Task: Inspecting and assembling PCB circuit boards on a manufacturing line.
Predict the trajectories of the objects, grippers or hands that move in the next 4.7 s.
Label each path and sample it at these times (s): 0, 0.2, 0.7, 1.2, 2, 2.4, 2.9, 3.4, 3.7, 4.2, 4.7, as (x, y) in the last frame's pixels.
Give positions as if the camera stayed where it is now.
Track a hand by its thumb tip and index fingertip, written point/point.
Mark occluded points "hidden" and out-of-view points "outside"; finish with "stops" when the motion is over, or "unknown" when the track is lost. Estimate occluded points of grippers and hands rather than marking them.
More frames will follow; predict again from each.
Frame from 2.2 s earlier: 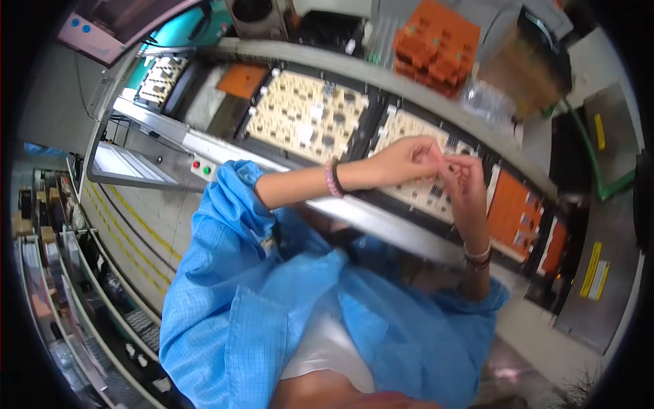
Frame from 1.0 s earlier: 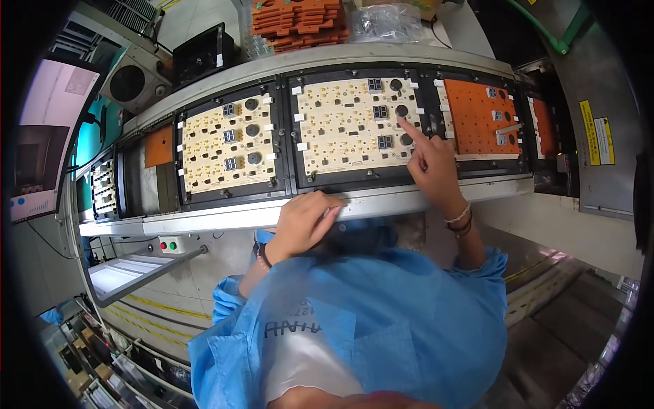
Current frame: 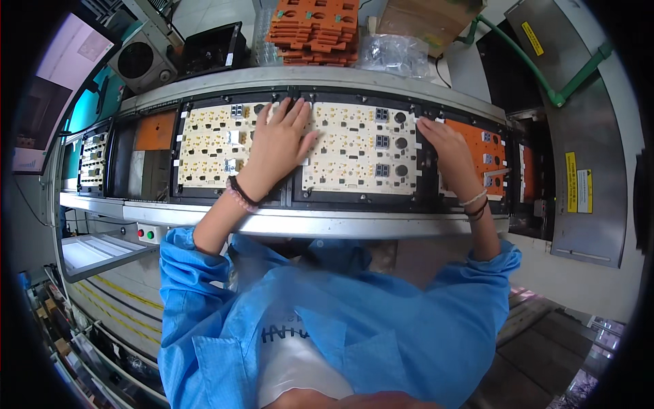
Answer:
orange cover plate with cutouts: (317, 12) (317, 12) (317, 12) (317, 12) (317, 12) (305, 2) outside outside (300, 3) (322, 83) (372, 142)
left hand: (314, 131)/(305, 104) (325, 129)/(309, 102) (327, 171)/(311, 127) (328, 197)/(314, 153) (313, 340)/(331, 328) outside/(170, 403) unknown
right hand: (435, 144)/(421, 124) (437, 136)/(421, 118) (439, 165)/(420, 142) (445, 173)/(424, 153) (399, 79)/(380, 80) (279, 13)/outside (270, 6)/outside (289, 25)/outside (279, 23)/outside (369, 131)/(341, 98) (399, 184)/(391, 156)

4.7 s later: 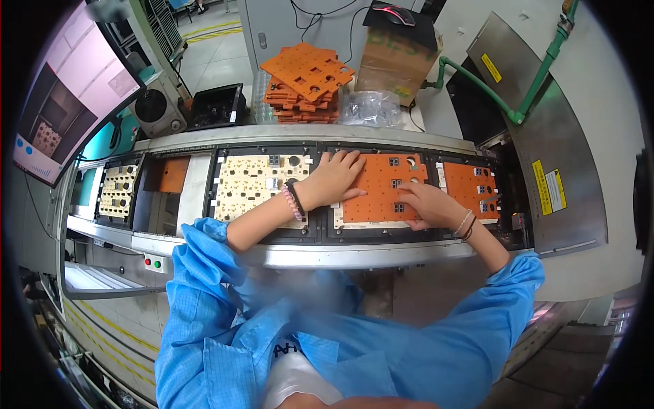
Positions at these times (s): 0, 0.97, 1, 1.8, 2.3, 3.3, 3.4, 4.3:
left hand: (362, 194)/(361, 158) (338, 297)/(386, 262) (311, 341)/(383, 315) (247, 207)/(251, 180) (238, 176)/(229, 156) (231, 230)/(223, 200) (234, 228)/(223, 201) (232, 213)/(224, 188)
right hand: (408, 221)/(400, 198) (416, 174)/(409, 158) (410, 169)/(402, 156) (343, 173)/(321, 156) (341, 174)/(321, 156) (336, 223)/(317, 206) (335, 212)/(317, 198) (279, 129)/(270, 133)

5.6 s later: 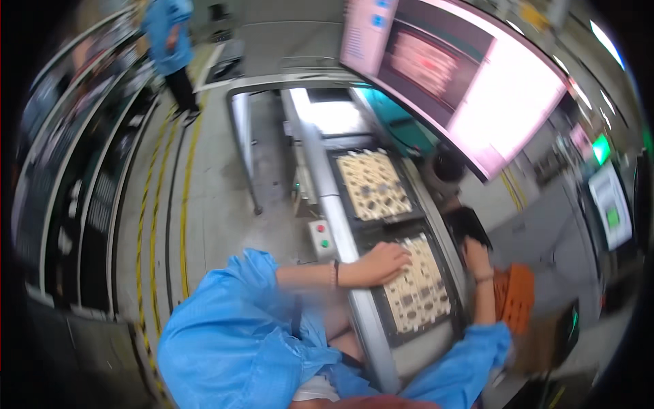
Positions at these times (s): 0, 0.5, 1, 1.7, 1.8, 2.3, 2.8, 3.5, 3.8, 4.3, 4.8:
cream circuit board panel in black carrier: (413, 284) (444, 295) stops
left hand: (402, 272)/(409, 264) (459, 243)/(449, 239) (454, 236)/(454, 237) (380, 310)/(385, 309) (376, 308)/(384, 304) (374, 306)/(382, 304) (374, 302)/(386, 293) (373, 303)/(379, 297) (374, 303)/(379, 298) (376, 313)/(383, 306) (396, 342)/(404, 337)
right hand: (463, 247)/(466, 240) (472, 274)/(468, 289) (444, 296)/(431, 289) (443, 312)/(448, 305) (444, 312)/(444, 308) (447, 316)/(448, 314) (447, 318)/(449, 316) (450, 323)/(450, 317) (450, 325)/(450, 318) (449, 323)/(451, 316) (439, 294)/(443, 291)

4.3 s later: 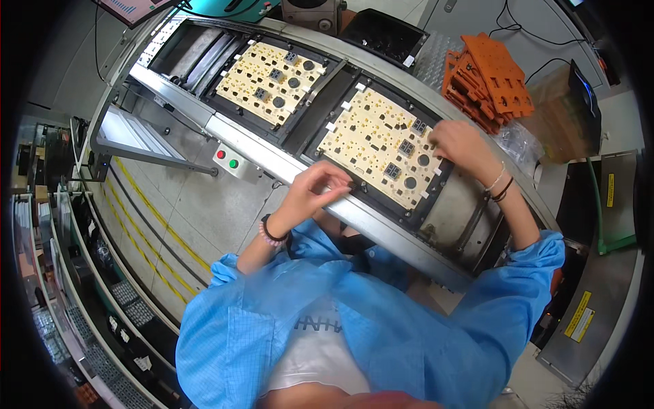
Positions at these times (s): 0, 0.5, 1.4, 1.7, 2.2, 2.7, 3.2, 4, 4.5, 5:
orange cover plate with cutouts: (499, 76) (499, 76) (499, 76) (499, 76) (499, 76) (483, 59) (413, 113) (389, 143) stops
left hand: (344, 192)/(346, 180) (390, 207)/(395, 197) (401, 196)/(404, 190) (407, 200)/(406, 190) (408, 201)/(408, 190) (358, 184)/(364, 171) (333, 162)/(326, 132) (333, 177)/(339, 144) (326, 178)/(334, 149) (334, 183)/(337, 148)
right hand: (439, 148)/(436, 139) (406, 122)/(407, 117) (442, 152)/(438, 141) (433, 175)/(434, 170) (431, 172)/(427, 164) (467, 70)/(489, 55) (411, 165)/(428, 123) (423, 165)/(432, 137) (450, 163)/(452, 140) (428, 180)/(442, 146)

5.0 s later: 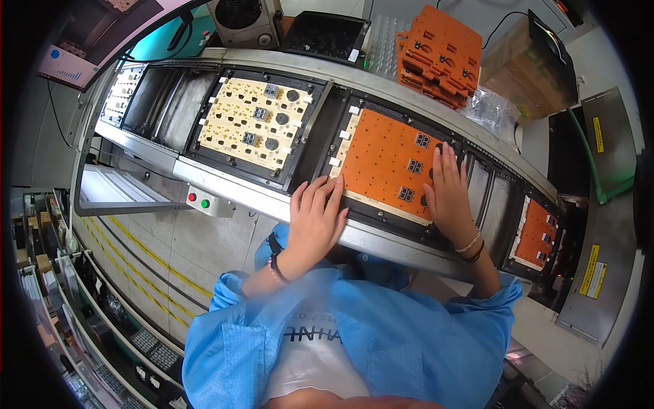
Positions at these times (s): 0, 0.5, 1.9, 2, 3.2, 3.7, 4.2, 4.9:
orange cover plate with cutouts: (393, 162) (393, 165) (448, 198) stops
left hand: (343, 211)/(341, 179) (344, 211)/(345, 179) (314, 202)/(321, 187) (322, 208)/(331, 193) (290, 151)/(290, 147) (251, 124)/(269, 108) (269, 124)/(284, 114) (278, 164)/(283, 155)
right hand: (430, 186)/(439, 150) (431, 183)/(441, 149) (371, 231)/(367, 219) (378, 233)/(370, 221) (341, 31)/(339, 30) (276, 102)/(270, 100) (293, 131)/(254, 123) (322, 99)/(322, 98)

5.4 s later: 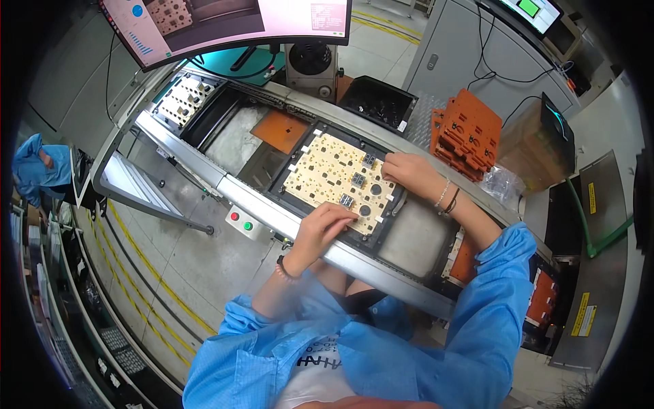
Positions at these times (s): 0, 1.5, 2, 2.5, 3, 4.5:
left hand: (345, 221)/(353, 213) (328, 208)/(330, 201) (317, 205)/(320, 197) (367, 230)/(366, 223) (366, 231)/(370, 223) unknown
right hand: (386, 177)/(390, 172) (391, 177)/(390, 165) (391, 192)/(379, 189) (418, 190)/(412, 187) (404, 188)/(400, 185) (388, 202)/(387, 189)

